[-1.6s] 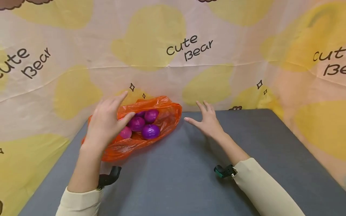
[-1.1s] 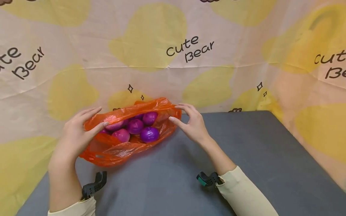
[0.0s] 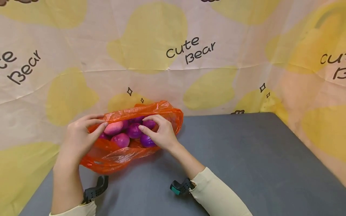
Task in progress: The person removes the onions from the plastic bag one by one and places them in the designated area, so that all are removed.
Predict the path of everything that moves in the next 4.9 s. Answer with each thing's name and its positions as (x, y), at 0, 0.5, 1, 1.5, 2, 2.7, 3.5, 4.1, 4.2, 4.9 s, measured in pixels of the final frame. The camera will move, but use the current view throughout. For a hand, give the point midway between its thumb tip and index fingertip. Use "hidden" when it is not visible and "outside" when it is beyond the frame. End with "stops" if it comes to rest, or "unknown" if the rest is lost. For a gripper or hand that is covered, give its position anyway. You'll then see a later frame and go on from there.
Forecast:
orange plastic bag: (131, 137) (131, 137) (133, 136) (132, 137) (134, 135) (138, 135) (138, 135) stops
purple onion: (148, 140) (148, 140) (148, 137) (149, 139) (148, 137) (149, 137) (157, 126) (187, 106) (192, 105) (211, 110)
left hand: (104, 124) (103, 122) (104, 122) (103, 122) (105, 120) (103, 116) (108, 111) (107, 112) stops
right hand: (139, 124) (143, 131) (142, 136) (143, 137) (143, 136) (144, 137) (152, 125) (182, 104) (188, 103) (207, 106)

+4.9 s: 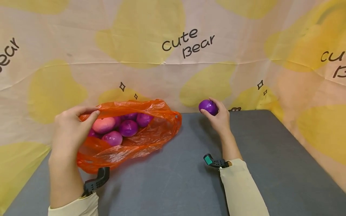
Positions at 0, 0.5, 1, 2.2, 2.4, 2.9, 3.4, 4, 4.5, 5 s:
purple onion: (208, 108) (208, 116) (209, 116) (208, 117) stops
right hand: (204, 104) (204, 111) (206, 112) (204, 113) (206, 111) (206, 98) (186, 88) (115, 111) (109, 125) (115, 127)

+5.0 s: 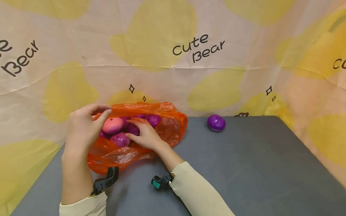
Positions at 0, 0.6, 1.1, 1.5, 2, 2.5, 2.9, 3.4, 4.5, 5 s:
purple onion: (133, 130) (133, 132) (135, 134) (135, 133) (134, 128) (128, 123) (140, 114) (186, 111) (233, 110) (239, 108)
right hand: (124, 128) (127, 132) (129, 134) (130, 132) (127, 128) (121, 124) (132, 115) (179, 114) (226, 114) (233, 111)

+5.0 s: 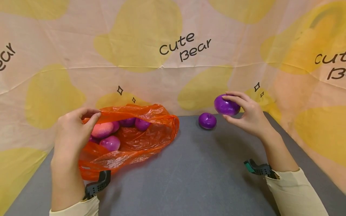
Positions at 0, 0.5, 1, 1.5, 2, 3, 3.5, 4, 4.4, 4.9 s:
purple onion: (227, 105) (228, 107) (227, 114) (225, 118) stops
right hand: (221, 108) (223, 108) (222, 114) (220, 117) (219, 120) (219, 118) (219, 118) (214, 114) (190, 126) (151, 143)

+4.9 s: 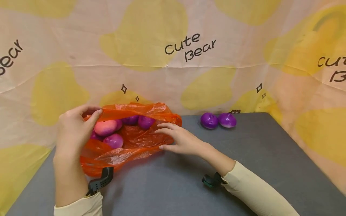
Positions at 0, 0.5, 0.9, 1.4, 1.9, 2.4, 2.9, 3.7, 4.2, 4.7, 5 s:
purple onion: (145, 122) (145, 122) (144, 122) (143, 125) (137, 136) (140, 145) (169, 131) (222, 109) (245, 100) (253, 103) (252, 107)
left hand: (97, 110) (102, 110) stops
right hand: (155, 140) (140, 133) (137, 124) (137, 126) (131, 136) (134, 147) (164, 134) (219, 111) (241, 102) (248, 103) (247, 106)

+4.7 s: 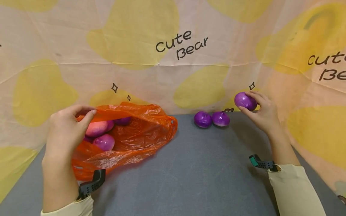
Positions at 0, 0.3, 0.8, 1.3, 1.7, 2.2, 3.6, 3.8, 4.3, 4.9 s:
purple onion: (245, 102) (245, 105) (240, 113) (237, 117) stops
right hand: (241, 101) (240, 104) (236, 111) (232, 116) (232, 116) (232, 116) (227, 101) (224, 99) (197, 97) (148, 88)

